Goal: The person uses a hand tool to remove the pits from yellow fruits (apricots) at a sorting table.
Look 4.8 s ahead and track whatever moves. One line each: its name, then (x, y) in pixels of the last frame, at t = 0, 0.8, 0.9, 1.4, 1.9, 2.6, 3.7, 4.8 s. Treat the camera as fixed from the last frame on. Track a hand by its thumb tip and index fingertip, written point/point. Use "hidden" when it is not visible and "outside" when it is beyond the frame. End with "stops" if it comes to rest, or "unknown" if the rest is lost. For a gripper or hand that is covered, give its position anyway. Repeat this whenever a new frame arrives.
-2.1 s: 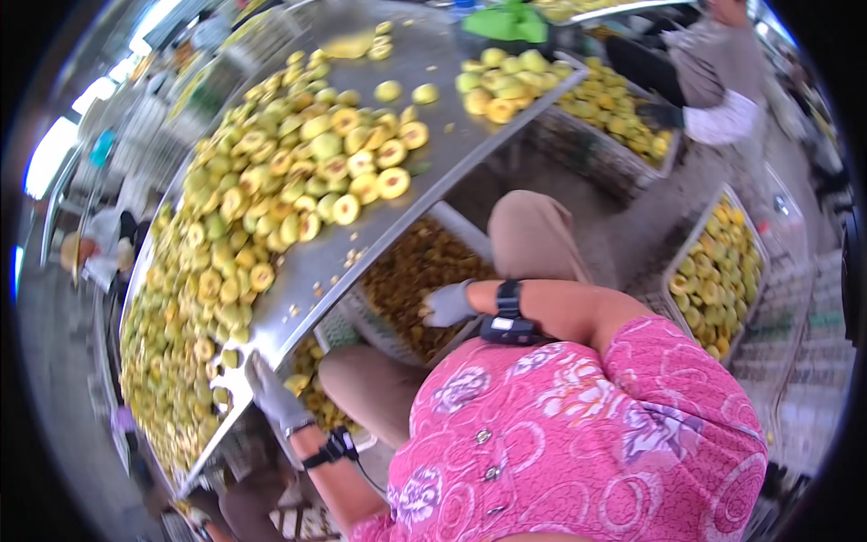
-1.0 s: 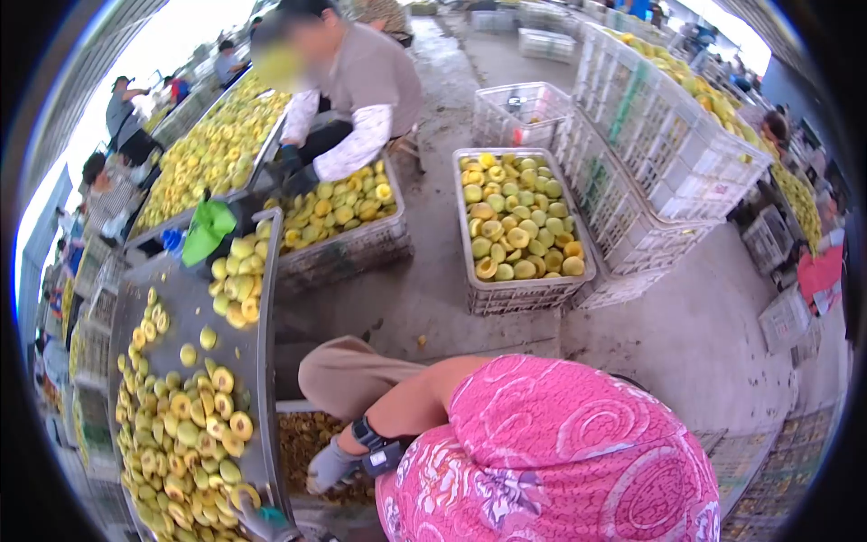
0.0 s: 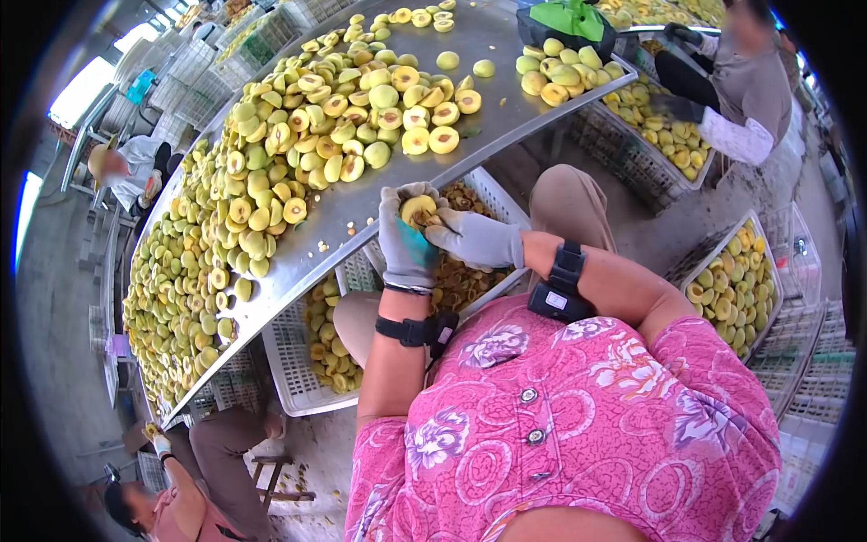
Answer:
small metal pitting tool: (433, 220) (428, 248) (402, 277) (425, 289) (412, 265) (385, 225) (404, 246) (425, 254)
yellow apricot half: (419, 211) (415, 231) (366, 268) hidden hidden hidden hidden hidden
yellow apricot half: (294, 210) (294, 210) (294, 210) (294, 210) (338, 170) (360, 214) (381, 239) hidden
left hand: (388, 191)/(415, 186) (353, 225)/(387, 229) (319, 256)/(355, 254) (295, 247)/(280, 245) (351, 166)/(331, 156) (327, 215)/(341, 196) (357, 206)/(391, 213) (287, 260)/(290, 257)
right hand: (426, 224)/(424, 219) (417, 248)/(424, 274) (406, 266)/(415, 292) (417, 274)/(430, 279) (417, 269)/(428, 275) (394, 232)/(405, 242) (400, 249)/(416, 273) (419, 246)/(428, 267)

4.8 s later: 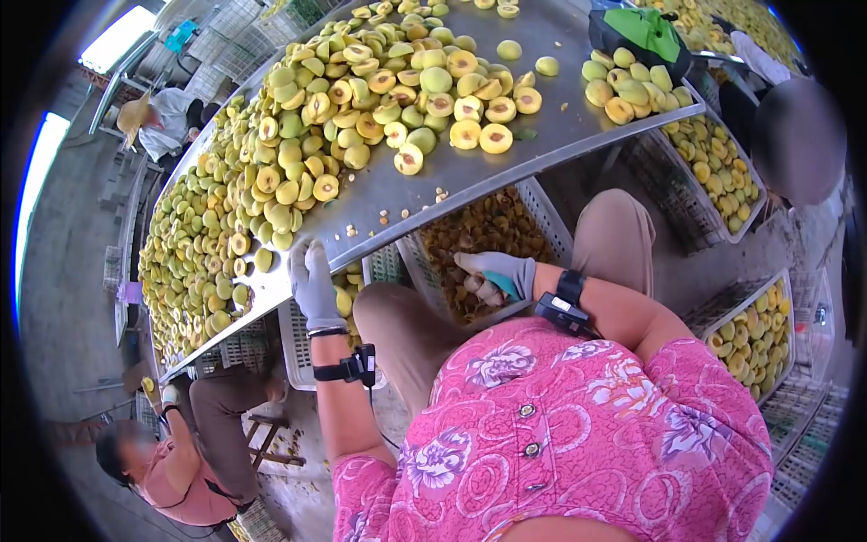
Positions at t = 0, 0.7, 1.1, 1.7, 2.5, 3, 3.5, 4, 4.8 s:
small metal pitting tool: (458, 259) (463, 247) (448, 214) (449, 223) (444, 254) (433, 266) (439, 284) (444, 257) (417, 231)
yellow apricot half: (408, 160) (416, 163) (416, 198) (435, 219) (441, 242) (428, 258) hidden hidden hidden
yellow apricot half: (325, 187) (325, 187) (325, 187) (325, 187) (325, 187) (325, 187) (325, 187) (324, 200) (389, 224)
left hand: (311, 243)/(315, 238) (422, 167)/(408, 150) (385, 174)/(411, 172) (406, 198)/(430, 187) (412, 203)/(445, 221) (396, 219)/(426, 235) (310, 232)/(294, 223) (327, 201)/(316, 186) (359, 219)/(369, 202)
right hand: (453, 249)/(459, 273) (458, 247)/(465, 268) (449, 220)/(453, 231) (446, 230)/(442, 224) (441, 259)/(454, 275) (443, 263)/(450, 289) (444, 287)/(455, 299) (446, 269)/(456, 281) (423, 248)/(428, 252)

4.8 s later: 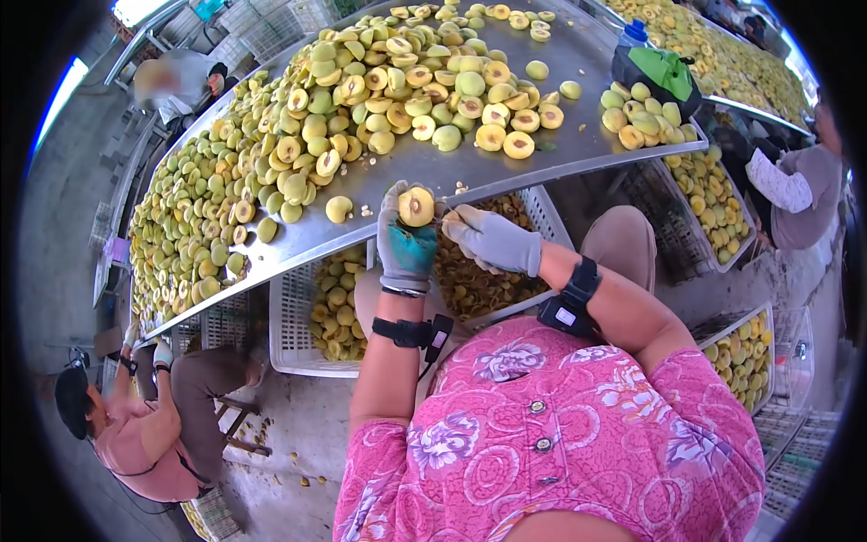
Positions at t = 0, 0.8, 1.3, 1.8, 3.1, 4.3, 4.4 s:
small metal pitting tool: (447, 214) (447, 246) (475, 229) (483, 231) (462, 249) (454, 254) (458, 248)
yellow apricot half: (416, 206) (437, 234) (494, 217) (516, 225) (467, 234) hidden hidden
left hand: (388, 196)/(400, 182) (415, 196)/(441, 201) (447, 188)/(469, 199) (475, 192)/(492, 209) (443, 192)/(468, 217) (348, 201)/(325, 192) (360, 201)/(336, 190)
right hand: (452, 230)/(452, 236) (455, 248)/(451, 257) (473, 229)/(466, 246) (478, 240)/(485, 265) (471, 250)/(473, 279) (456, 256)/(461, 280) (462, 252)/(465, 275)

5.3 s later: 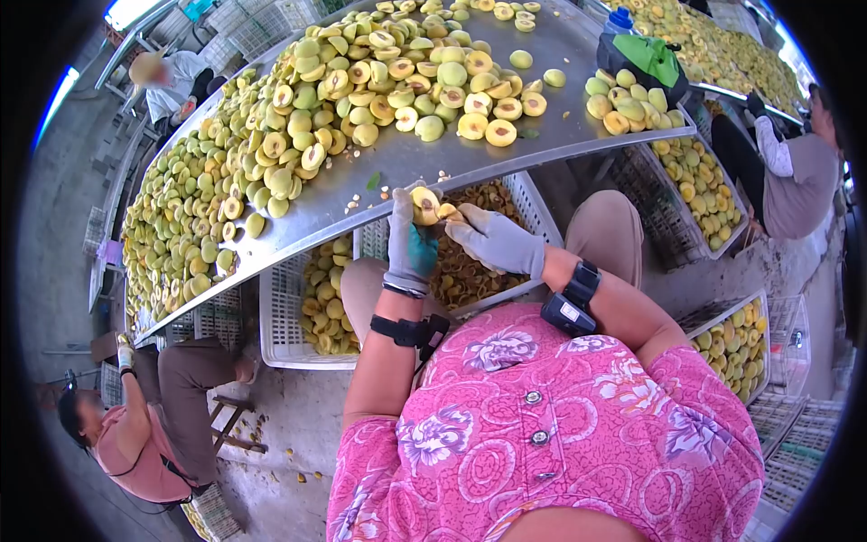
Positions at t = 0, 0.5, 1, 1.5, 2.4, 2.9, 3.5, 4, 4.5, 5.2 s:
small metal pitting tool: (446, 213) (452, 220) (456, 221) (461, 230) (451, 224) (444, 235) (447, 245) (433, 253) (409, 252) (470, 133)
yellow apricot half: (424, 206) (438, 213) (442, 218) (450, 226) (443, 212) (439, 226) (448, 229) (427, 238) (386, 247) hidden
left hand: (392, 191)/(418, 183) (407, 190)/(438, 190) (417, 181)/(450, 198) (431, 185)/(455, 208) (410, 181)/(440, 193) (401, 184)/(444, 204) (440, 191)/(453, 219) (397, 202)/(422, 221) (354, 222)/(380, 230) (288, 213)/(266, 214)
right hand: (452, 225)/(457, 233) (453, 231)/(463, 223) (457, 232)/(469, 224) (461, 243)/(472, 230) (445, 229)/(446, 244) (450, 232)/(455, 260) (448, 244)/(453, 271) (450, 240)/(451, 267) (424, 243)/(422, 274) (455, 162)/(460, 144)

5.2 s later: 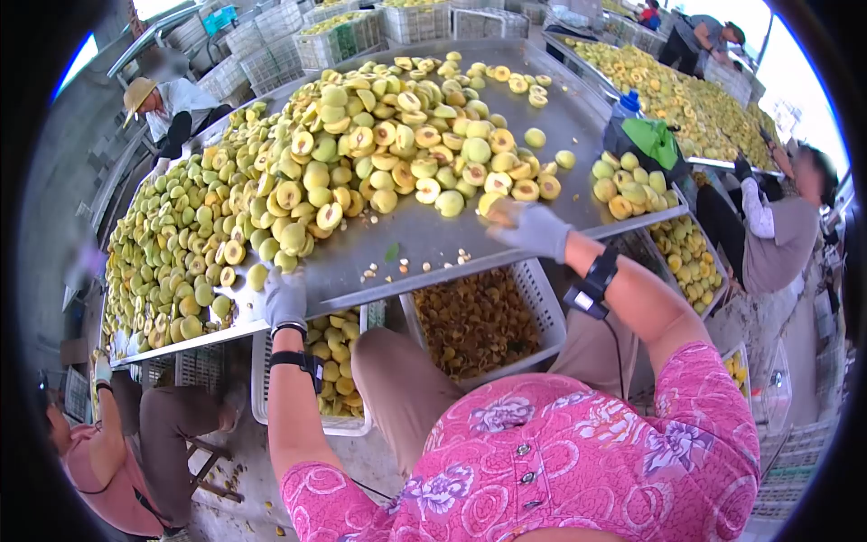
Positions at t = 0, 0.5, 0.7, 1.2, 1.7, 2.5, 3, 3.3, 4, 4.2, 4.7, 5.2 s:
small metal pitting tool: (499, 213) (514, 147) (461, 166) (492, 217) (480, 210) (488, 211) (482, 271) (489, 273) (489, 285) (482, 289) (479, 298) (483, 316)
yellow-green apricot half: (257, 276) (257, 276) (257, 276) (256, 273) (325, 254) (357, 266) (458, 285) (476, 290) (464, 281) (459, 282) (468, 280) (480, 298)
bunch of apricot halves: (512, 186) (491, 183) (453, 206) (426, 221) (426, 221) (435, 221) (452, 215) stops
left hand: (298, 269)/(272, 266) (305, 268)/(271, 258) (305, 267)/(274, 257) (254, 278)/(231, 264) (335, 267)/(315, 242) (333, 267)/(353, 253) (434, 270)/(452, 253) (464, 274)/(478, 257) (452, 263)/(459, 251) (447, 265)/(455, 252) (437, 254)/(467, 257) (464, 257)/(489, 283)
right hand: (483, 241)/(486, 221) (507, 149)/(510, 149) (455, 168)/(463, 162) (486, 224)/(486, 204) (483, 222)/(488, 200) (486, 212)/(489, 199) (487, 282)/(489, 260) (489, 282)/(494, 264) (493, 295)/(490, 296) (487, 297)/(485, 293) (478, 305)/(470, 309) (484, 311)/(484, 338)

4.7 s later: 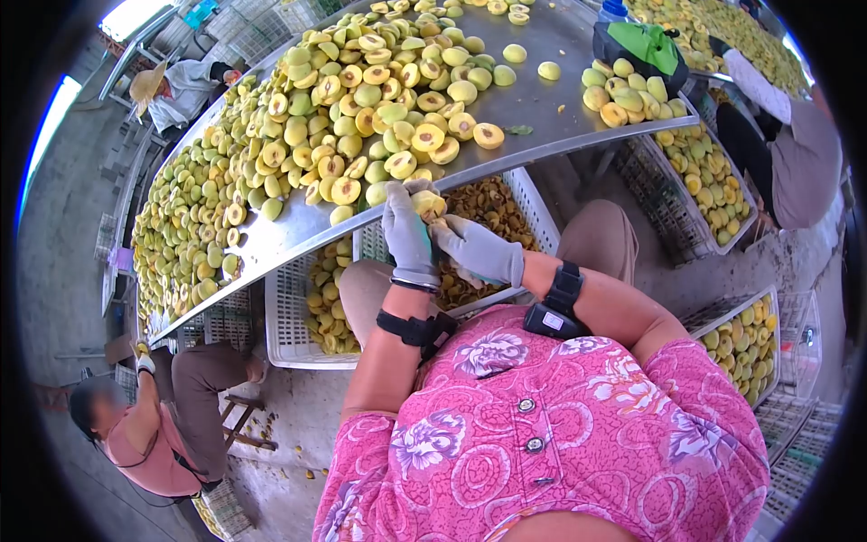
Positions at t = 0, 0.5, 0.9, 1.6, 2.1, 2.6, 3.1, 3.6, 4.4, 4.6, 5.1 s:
small metal pitting tool: (436, 222) (437, 240) (429, 248) (433, 252) (484, 259) (417, 214) (422, 217) (418, 225) (418, 226) (418, 228) (427, 239)
yellow-green apricot half: (428, 206) (439, 223) (427, 231) hidden hidden hidden hidden hidden hidden hidden hidden
yellow apricot half: (341, 214) (341, 214) (341, 214) (341, 214) (341, 190) (391, 209) (411, 217) (411, 216) (415, 215) (415, 218) (430, 227)
left hand: (386, 183)/(422, 182) (409, 181)/(444, 205) (388, 197)/(423, 209) (314, 222)/(300, 226) (350, 198)/(332, 191) (363, 201)/(375, 186) (389, 204)/(401, 188) (378, 196)/(404, 191) (382, 195)/(413, 197) (376, 192)/(413, 202) (391, 186)/(426, 211)
right hand: (432, 229)/(430, 235) (435, 234)/(441, 264) (441, 240)/(440, 267) (440, 247)/(440, 274) (487, 278)/(498, 268) (422, 225)/(434, 239) (423, 226)/(426, 231) (419, 231)/(424, 245) (423, 226)/(431, 251) (419, 236)/(428, 254) (422, 245)/(433, 264)

